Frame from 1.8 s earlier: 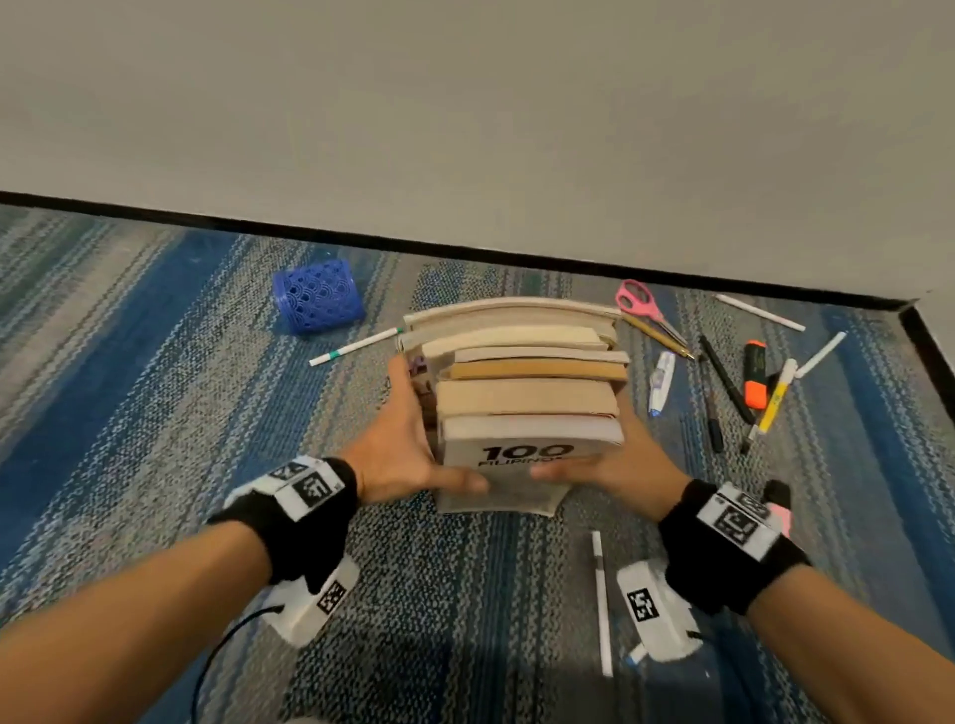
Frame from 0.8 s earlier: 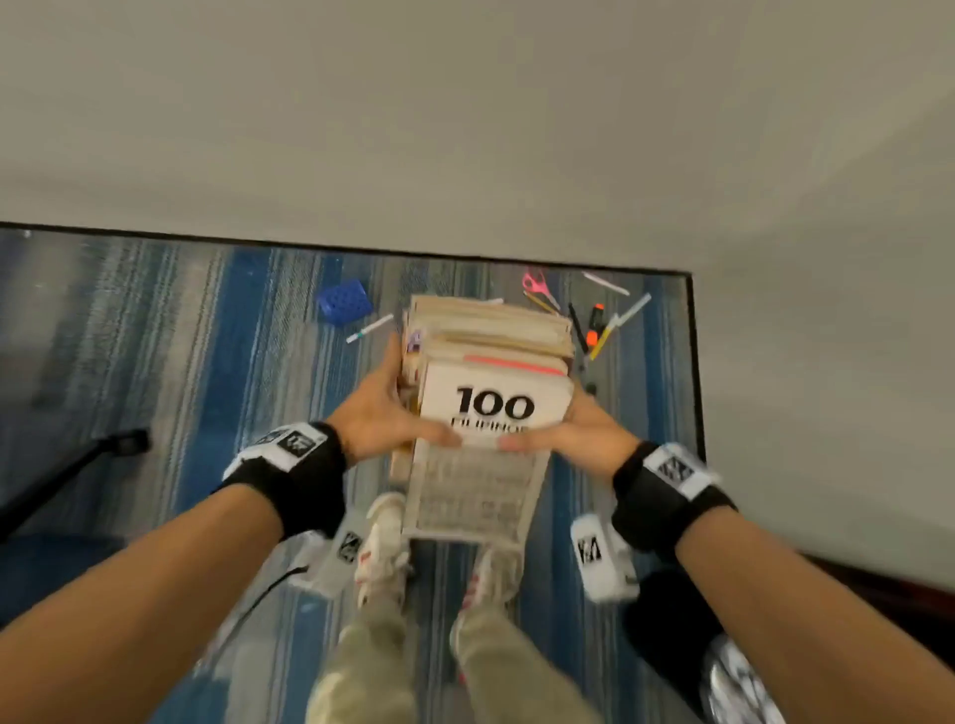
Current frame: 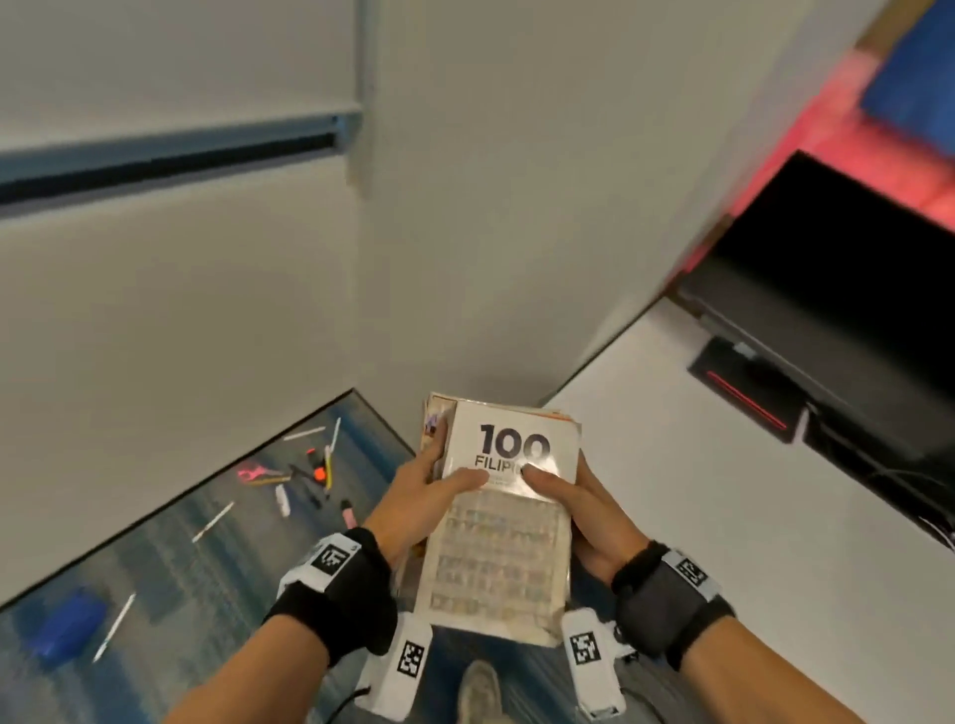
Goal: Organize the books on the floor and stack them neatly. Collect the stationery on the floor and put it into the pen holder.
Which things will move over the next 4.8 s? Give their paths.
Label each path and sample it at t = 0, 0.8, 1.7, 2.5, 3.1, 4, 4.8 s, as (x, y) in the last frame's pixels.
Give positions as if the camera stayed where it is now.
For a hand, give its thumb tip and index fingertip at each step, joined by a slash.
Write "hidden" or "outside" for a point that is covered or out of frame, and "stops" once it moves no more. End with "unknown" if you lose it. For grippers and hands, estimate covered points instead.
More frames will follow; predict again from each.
stack of books: (497, 515) (719, 420) (712, 357) (685, 339) hidden hidden hidden
white marker with grey band: (303, 597) (303, 597) (303, 597) (303, 597) (303, 597) (299, 576) hidden
white marker with blue band: (340, 580) (340, 580) (340, 580) (340, 580) (340, 580) (322, 550) (230, 539)
left hand: (484, 473)/(460, 422) (683, 397)/(622, 395) (647, 333)/(610, 355) (491, 424)/(495, 436) (227, 546)/(225, 568) (289, 554)/(286, 565) (143, 632)/(119, 638)
right hand: (520, 484)/(526, 435) (722, 431)/(715, 446) (691, 369)/(675, 364) (574, 333)/(571, 330) (322, 490)/(327, 491) (307, 539)/(315, 542) (223, 550)/(240, 557)

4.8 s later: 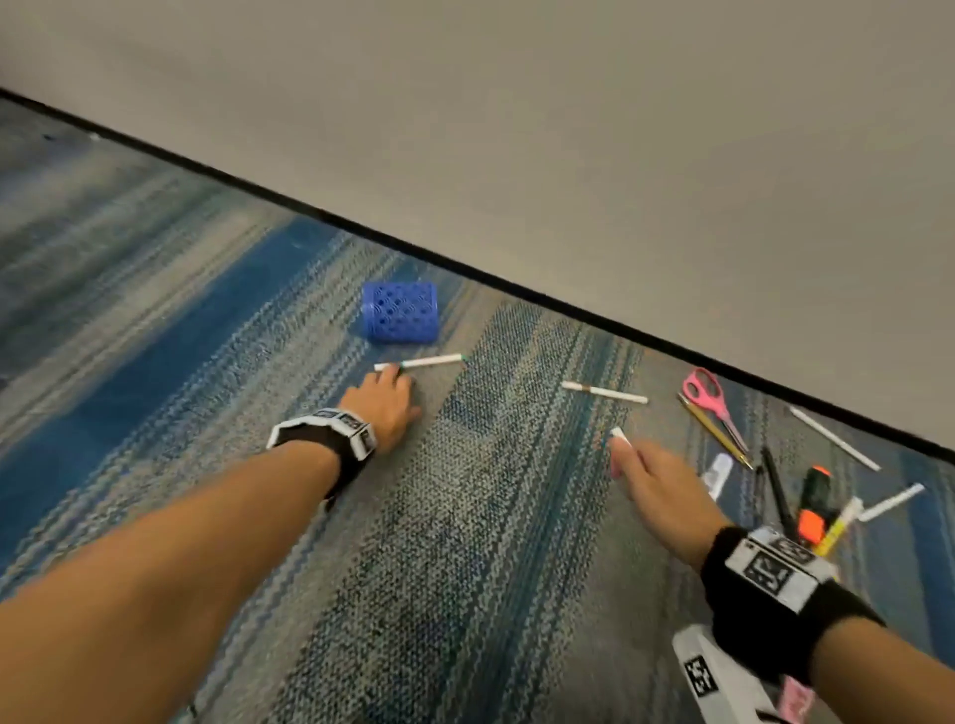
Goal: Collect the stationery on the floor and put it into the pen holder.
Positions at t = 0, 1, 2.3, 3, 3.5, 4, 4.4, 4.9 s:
blue perforated pen holder: (400, 312) (407, 311) (530, 397) (649, 510) (696, 565) (710, 547) (697, 520) (690, 524)
white marker with brown band: (604, 393) (604, 393) (613, 371) hidden hidden hidden hidden hidden
white marker with blue band: (621, 437) (490, 438) (625, 382) (709, 548) (765, 578) (780, 555) (767, 551) (752, 547)
pink highlighter: (794, 699) (794, 699) (794, 699) (794, 699) (794, 699) (828, 647) (767, 542) (735, 566)
left hand: (419, 407)/(403, 384) (411, 345)/(411, 272) (532, 441)/(522, 370) (660, 580)/(673, 494) (709, 630)/(709, 539) (726, 602)/(705, 520) (701, 562)/(704, 479) (679, 583)/(681, 496)
right hand: (613, 437)/(614, 482) (507, 437)/(489, 427) (621, 393)/(638, 390) (734, 558)/(729, 545) (816, 597)/(846, 560) (827, 644)/(865, 657) (757, 536)/(750, 522) (812, 526)/(799, 501)

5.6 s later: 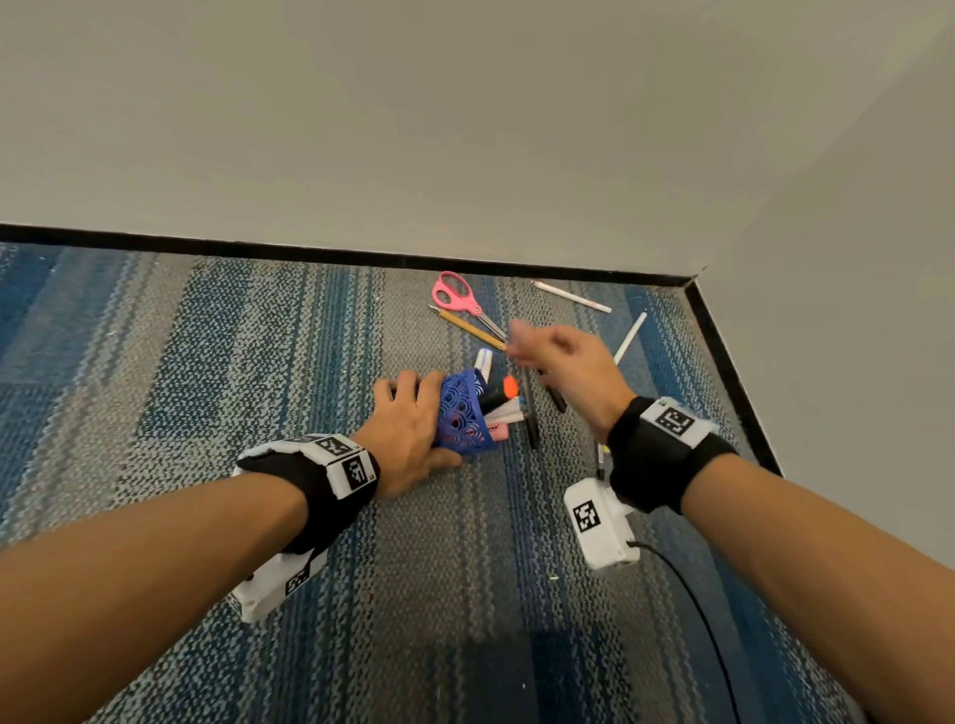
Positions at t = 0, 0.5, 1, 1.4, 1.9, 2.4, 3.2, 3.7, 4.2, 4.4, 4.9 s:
blue perforated pen holder: (461, 412) (459, 409) (460, 407) (460, 407) (460, 407) (458, 408) (452, 406) (462, 369) (447, 342) (438, 341) (452, 337)
white marker with blue band: (503, 411) (498, 396) (499, 393) (499, 391) (497, 391) hidden hidden hidden hidden hidden hidden
orange and black highlighter: (500, 393) (494, 416) (494, 414) (494, 412) (494, 412) (494, 411) (490, 410) (499, 366) (477, 331) (471, 331) (481, 327)
black marker pen: (554, 393) (537, 363) (521, 340) (515, 421) (515, 420) (511, 421) (511, 417) (525, 367) (498, 329) (493, 329) (501, 326)
slim black pen: (530, 418) (522, 378) (515, 339) (505, 376) (504, 376) hidden hidden (506, 331) (472, 296) (466, 293) (478, 288)
yellow and white pen: (592, 377) (592, 377) (592, 377) (603, 389) (581, 331) (499, 375) (492, 359) (505, 383) (489, 351) (483, 350) (497, 346)
clear pen with black cap: (589, 418) (589, 418) (589, 418) (598, 428) (562, 356) (494, 393) (489, 386) (509, 338) (476, 287) (471, 281) (475, 277)
white pen: (630, 337) (630, 337) (630, 337) (630, 337) (630, 337) (630, 337) (630, 337) (630, 337) (626, 336) (645, 275) (571, 285)
left hand: (467, 455)/(441, 374) (466, 450)/(436, 369) (467, 454)/(435, 373) (465, 451)/(434, 372) (467, 450)/(436, 371) (464, 450)/(436, 369) (459, 446)/(429, 366) (474, 410)/(454, 345) (456, 376)/(421, 318) (452, 370)/(416, 307) (463, 363)/(431, 310)
right hand: (516, 329)/(518, 356) (551, 389)/(560, 384) (480, 371)/(481, 382) (586, 411)/(628, 421) (580, 374)/(588, 389) (513, 355)/(512, 373) (491, 357)/(484, 343) (584, 320)/(593, 313) (613, 340)/(627, 359) (637, 303)/(641, 307) (583, 310)/(589, 317)

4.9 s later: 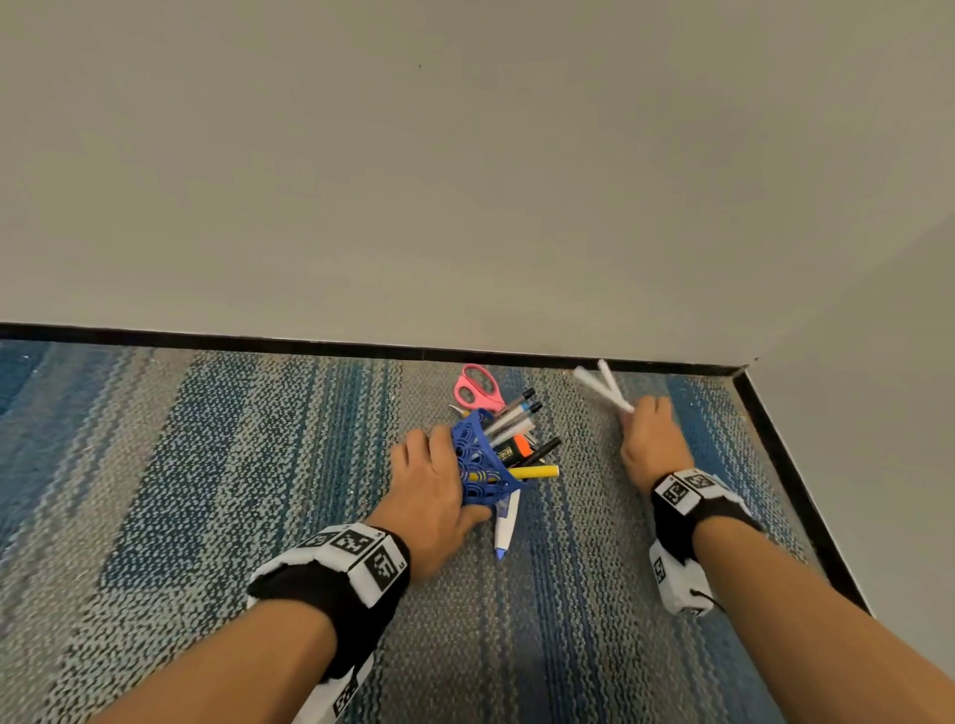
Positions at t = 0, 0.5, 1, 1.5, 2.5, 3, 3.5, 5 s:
blue perforated pen holder: (480, 461) (462, 499) (442, 528) (402, 545) (406, 508) (417, 496) (413, 501) (417, 491)
orange and black highlighter: (513, 448) (499, 478) (479, 496) (452, 520) (444, 493) (452, 482) (452, 486) (466, 484)
black marker pen: (539, 452) hidden hidden hidden (474, 494) (477, 486) (476, 490) (495, 495)
slim black pen: (512, 405) hidden hidden hidden (440, 449) (446, 444) (445, 446) hidden
yellow and white pen: (533, 472) (521, 510) (514, 556) (470, 582) (459, 526) (471, 511) (467, 516) (476, 519)
white pen: (612, 384) (571, 379) (571, 477) (491, 501) (429, 480) (441, 470) (438, 470) hidden
white pen with pink tip: (600, 388) (522, 401) (491, 415) (419, 475) (415, 456) (425, 448) (424, 449) hidden
tan pencil: hidden hidden hidden hidden (496, 433) (509, 385) (445, 470) hidden
pink scissors: (479, 390) (479, 390) (479, 390) (479, 390) (479, 390) (479, 390) (479, 390) (462, 442)
white and blue correction pen: (506, 522) (506, 522) (506, 522) (506, 522) (506, 522) (506, 522) (506, 522) (530, 385)
left hand: (493, 495)/(455, 426) (475, 549)/(429, 485) (459, 588)/(417, 488) (411, 605)/(370, 506) (418, 556)/(364, 473) (430, 540)/(374, 470) (426, 544)/(368, 462) (414, 543)/(387, 471)
right hand: (627, 414)/(634, 421) (514, 414)/(496, 457) (453, 458)/(462, 487) (546, 453)/(550, 424) (502, 455)/(521, 445) (538, 405)/(522, 405) (504, 383)/(503, 392) (550, 406)/(550, 391)

